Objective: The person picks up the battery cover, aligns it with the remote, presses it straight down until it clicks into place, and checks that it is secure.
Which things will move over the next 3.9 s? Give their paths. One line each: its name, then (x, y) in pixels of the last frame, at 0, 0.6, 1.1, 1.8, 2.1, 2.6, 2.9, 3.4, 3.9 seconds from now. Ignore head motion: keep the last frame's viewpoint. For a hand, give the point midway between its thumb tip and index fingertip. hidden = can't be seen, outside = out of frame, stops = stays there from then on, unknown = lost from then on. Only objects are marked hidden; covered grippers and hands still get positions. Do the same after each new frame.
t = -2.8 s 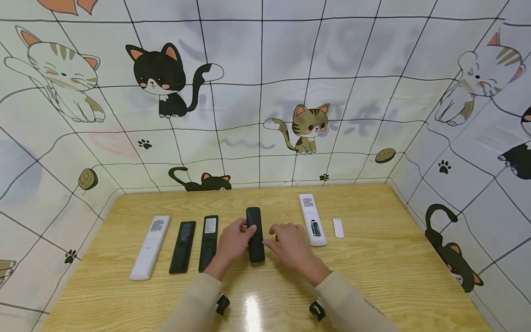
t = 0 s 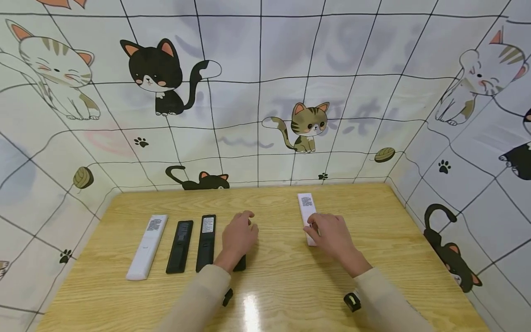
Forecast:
left hand: (258, 220) (290, 221) (314, 229) (314, 229) (309, 228) (307, 231) (306, 232) (310, 227) (307, 228)
right hand: (310, 228) (342, 228) (348, 224) (343, 224) (341, 224) (340, 225) (342, 226) stops

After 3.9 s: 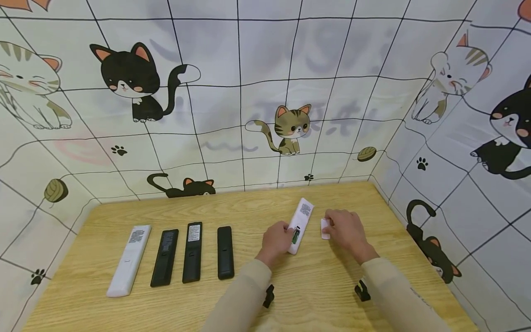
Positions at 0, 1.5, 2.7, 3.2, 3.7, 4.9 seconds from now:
white remote control: (299, 225) (269, 222) (269, 225) stops
white battery cover: (325, 229) (281, 241) (270, 244) stops
left hand: (294, 230) (270, 224) stops
right hand: (329, 228) (282, 237) (275, 240) (274, 239) (275, 240) (276, 230)

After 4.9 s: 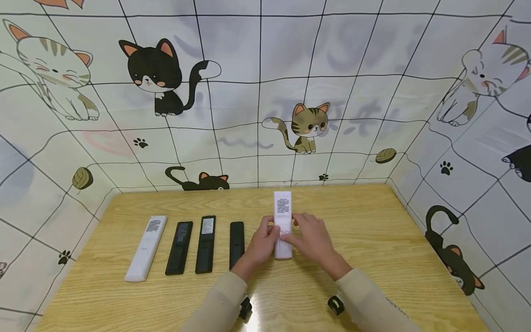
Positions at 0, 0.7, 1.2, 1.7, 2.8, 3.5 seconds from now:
white remote control: (283, 225) (281, 226) (281, 227) (280, 226) (266, 237) (266, 238)
white battery cover: (283, 243) (282, 246) (282, 246) (282, 247) (270, 254) (267, 255)
left hand: (282, 222) (281, 220) (281, 220) (279, 220) (264, 230) (262, 234)
right hand: (289, 228) (287, 229) (287, 230) (286, 230) (299, 230) (300, 233)

